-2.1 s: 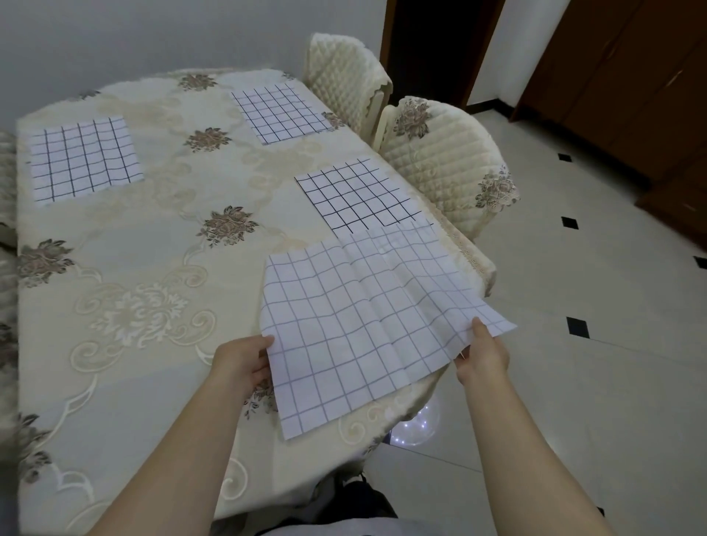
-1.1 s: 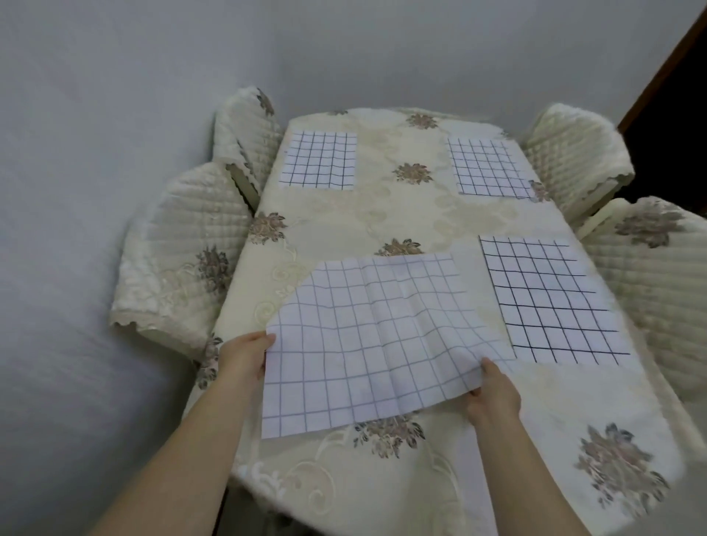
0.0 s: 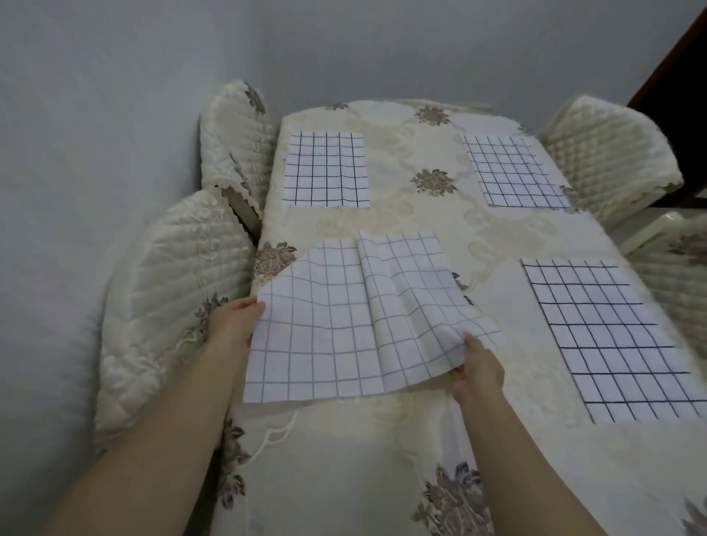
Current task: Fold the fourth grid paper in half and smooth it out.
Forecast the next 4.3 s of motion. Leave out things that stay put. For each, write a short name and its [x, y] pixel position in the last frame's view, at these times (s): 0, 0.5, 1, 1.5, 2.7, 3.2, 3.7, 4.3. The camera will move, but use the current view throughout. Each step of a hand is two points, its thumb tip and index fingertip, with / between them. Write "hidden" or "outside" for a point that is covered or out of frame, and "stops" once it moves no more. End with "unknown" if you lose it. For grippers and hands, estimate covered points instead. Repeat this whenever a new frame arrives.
white grid-patterned paper: [362, 315] [369, 315] [395, 344] [414, 363] [379, 363] [359, 356] stops
left hand: [265, 306]/[261, 301] [269, 312]/[265, 307] [284, 345]/[280, 339] [300, 364]/[298, 357] [302, 432]/[305, 429] [291, 426]/[302, 431] [279, 406]/[299, 428] [304, 411]/[308, 417]
right hand: [457, 333]/[458, 338] [469, 341]/[468, 347] [509, 385]/[505, 395] [533, 415]/[532, 421] [417, 395]/[419, 428] [327, 416]/[320, 404] [301, 453]/[297, 439] [416, 392]/[420, 372]

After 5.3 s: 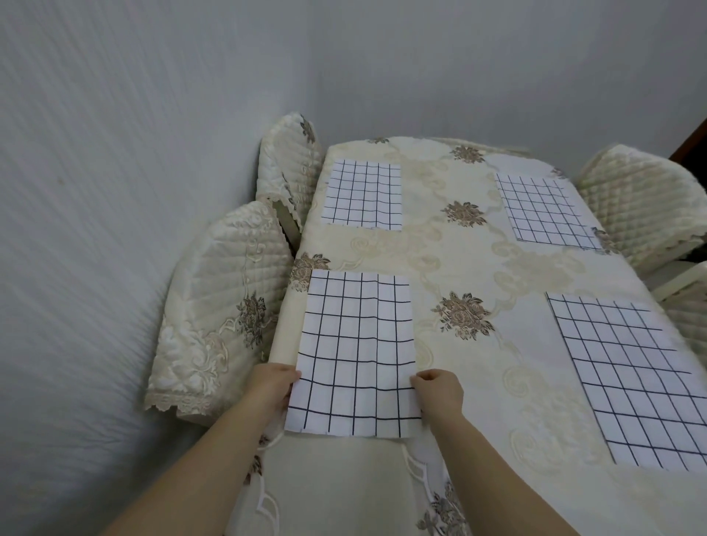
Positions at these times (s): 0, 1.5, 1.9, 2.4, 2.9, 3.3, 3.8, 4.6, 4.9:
left hand: [300, 377]/[301, 377] [295, 338]/[291, 328] [368, 328]/[376, 317] [364, 303]/[371, 277] [357, 281]/[349, 261] [350, 295]/[327, 269] [350, 343]/[320, 310] [333, 395]/[309, 353] [343, 402]/[321, 365]
right hand: [413, 378]/[409, 380] [422, 352]/[425, 352] [373, 326]/[369, 314] [364, 298]/[368, 281] [365, 282]/[378, 263] [363, 292]/[388, 273] [359, 337]/[386, 317] [361, 417]/[380, 406] [353, 412]/[364, 385]

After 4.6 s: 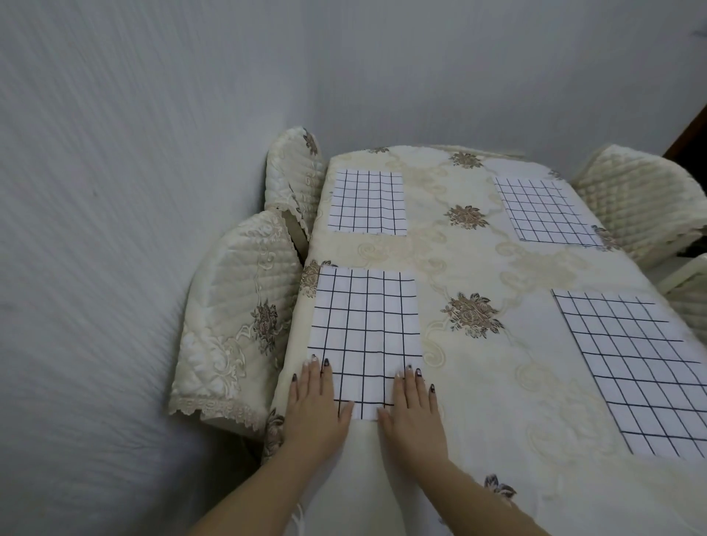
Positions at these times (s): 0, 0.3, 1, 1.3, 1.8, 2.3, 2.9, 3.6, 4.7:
left hand: [351, 395]/[324, 356] [360, 403]/[336, 367] [347, 404]/[322, 371] [345, 402]/[320, 370] [376, 377]/[373, 370] [533, 428]/[537, 435] outside outside outside
right hand: [378, 417]/[396, 406] [370, 412]/[379, 386] [394, 418]/[400, 380] [395, 412]/[402, 379] [434, 382]/[435, 372] [622, 474]/[611, 464] outside outside outside

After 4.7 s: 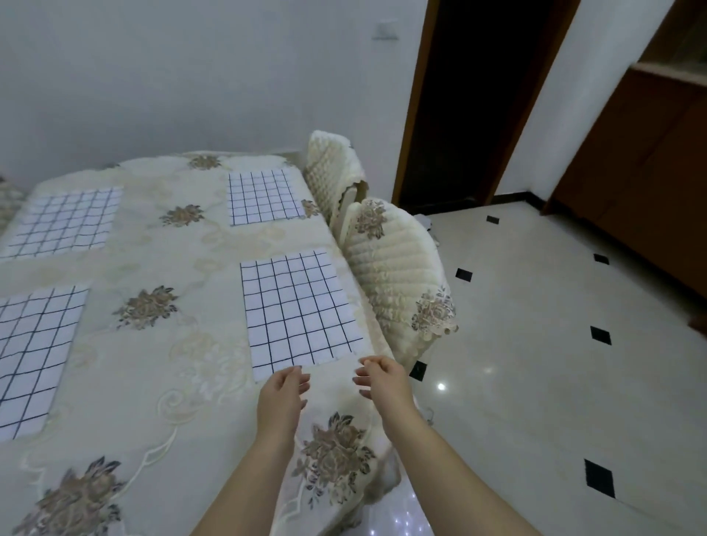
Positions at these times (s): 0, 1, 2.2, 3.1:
left hand: [296, 367]/[303, 369] [310, 346]/[282, 326] [294, 332]/[272, 314] [247, 327]/[227, 322]
right hand: [369, 363]/[358, 361] [329, 342]/[331, 312] [309, 321]/[310, 299] [298, 304]/[301, 291]

